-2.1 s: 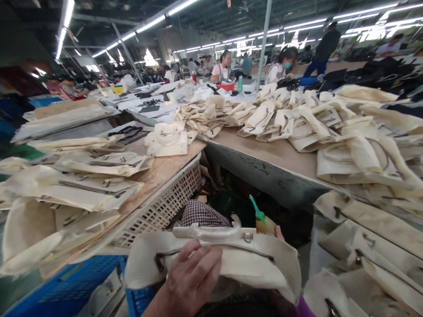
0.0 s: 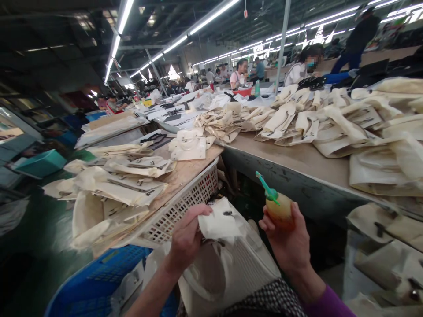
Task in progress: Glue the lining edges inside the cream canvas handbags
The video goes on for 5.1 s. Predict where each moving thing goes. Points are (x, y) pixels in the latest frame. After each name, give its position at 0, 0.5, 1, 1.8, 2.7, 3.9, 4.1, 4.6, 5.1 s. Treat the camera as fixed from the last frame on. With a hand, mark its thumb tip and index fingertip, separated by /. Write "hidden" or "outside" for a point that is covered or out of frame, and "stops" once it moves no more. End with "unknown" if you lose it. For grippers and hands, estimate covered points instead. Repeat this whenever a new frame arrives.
cream canvas handbag: (221, 260) (201, 279) (194, 283) (189, 296) (193, 293) stops
glue squeeze bottle with green nozzle: (280, 210) (291, 233) (275, 240) (243, 226) (237, 221) (246, 232) (247, 236) (243, 225) (244, 227)
left hand: (203, 222)/(210, 219) (208, 272)/(213, 282) (180, 254)/(182, 255) (178, 261)/(184, 259) (183, 259)/(188, 252) (185, 253)/(189, 251) stops
right hand: (293, 201)/(276, 204) (302, 224)/(284, 225) (276, 238)/(272, 223) (240, 233)/(241, 212) (236, 228)/(236, 208) (246, 237)/(241, 218) (247, 242)/(241, 224) (242, 232)/(242, 212) (243, 232)/(240, 215)

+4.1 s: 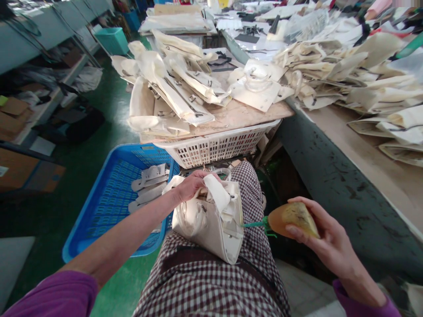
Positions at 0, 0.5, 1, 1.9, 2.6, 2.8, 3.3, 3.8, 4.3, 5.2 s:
cream canvas handbag: (210, 218) (210, 219) (210, 219) (205, 216) (198, 214) (198, 214) (199, 217) (197, 223) (193, 226) (190, 233)
glue squeeze bottle with green nozzle: (291, 220) (289, 207) (289, 209) (294, 239) (290, 238) (286, 234) (289, 233) (299, 236) (285, 227) (288, 236)
left hand: (214, 188)/(216, 187) (214, 187)/(216, 188) (214, 187)/(216, 188) (206, 192)/(205, 194) (207, 209)/(205, 219) (208, 207)/(206, 218) (206, 214)/(209, 224) (199, 221)/(205, 231) (197, 223)/(203, 233) (191, 231)/(197, 241)
right hand: (286, 225)/(290, 205) (284, 212)/(294, 194) (285, 212)/(291, 195) (291, 241)/(293, 221) (288, 241)/(294, 224) (284, 238)/(290, 222) (285, 236)/(294, 220) (297, 235)/(302, 223) (281, 229)/(290, 214) (285, 232)/(288, 221)

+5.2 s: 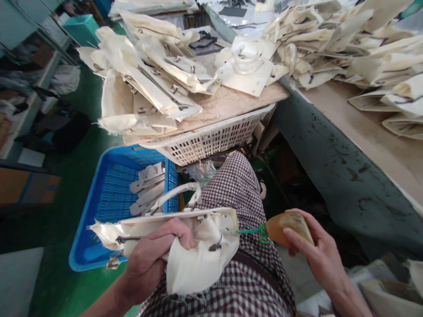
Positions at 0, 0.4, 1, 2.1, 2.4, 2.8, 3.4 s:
glue squeeze bottle with green nozzle: (288, 230) (288, 235) (291, 252) (291, 240) (286, 240) (292, 245) (286, 240)
left hand: (181, 241)/(188, 254) (183, 240)/(189, 254) (185, 239)/(190, 253) (185, 236)/(190, 251) stops
right hand: (284, 227)/(287, 214) (284, 231)/(285, 219) (290, 244)/(286, 230) (287, 237)/(290, 225) (285, 241)/(288, 224) (289, 243)/(288, 228) (283, 242)/(290, 226)

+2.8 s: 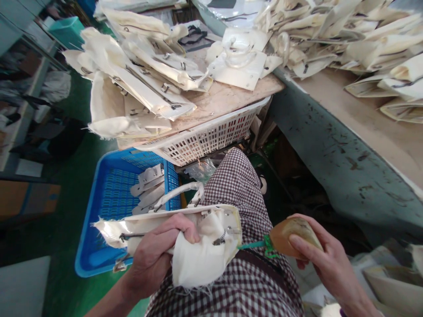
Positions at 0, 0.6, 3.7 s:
cream canvas handbag: (182, 242) (181, 240) (227, 183)
glue squeeze bottle with green nozzle: (293, 239) (287, 234) outside
left hand: (184, 237)/(191, 251) (185, 235)/(191, 248) (227, 120)/(224, 124)
right hand: (290, 236)/(289, 221) (285, 236)/(291, 220) outside/(386, 288)

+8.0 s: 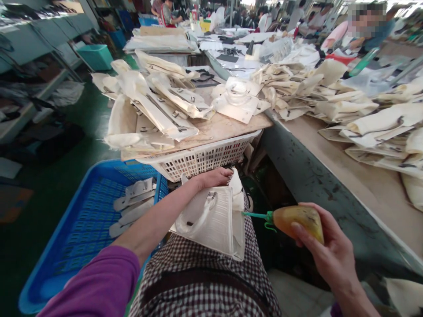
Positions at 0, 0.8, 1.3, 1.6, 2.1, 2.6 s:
glue squeeze bottle with green nozzle: (297, 223) (298, 226) (300, 238) (300, 236) (297, 235) (294, 226)
right hand: (294, 223)/(301, 208) (294, 229)/(301, 210) (297, 241)/(301, 220) (296, 241)/(301, 220) (295, 236)/(297, 217) (289, 229)/(297, 210)

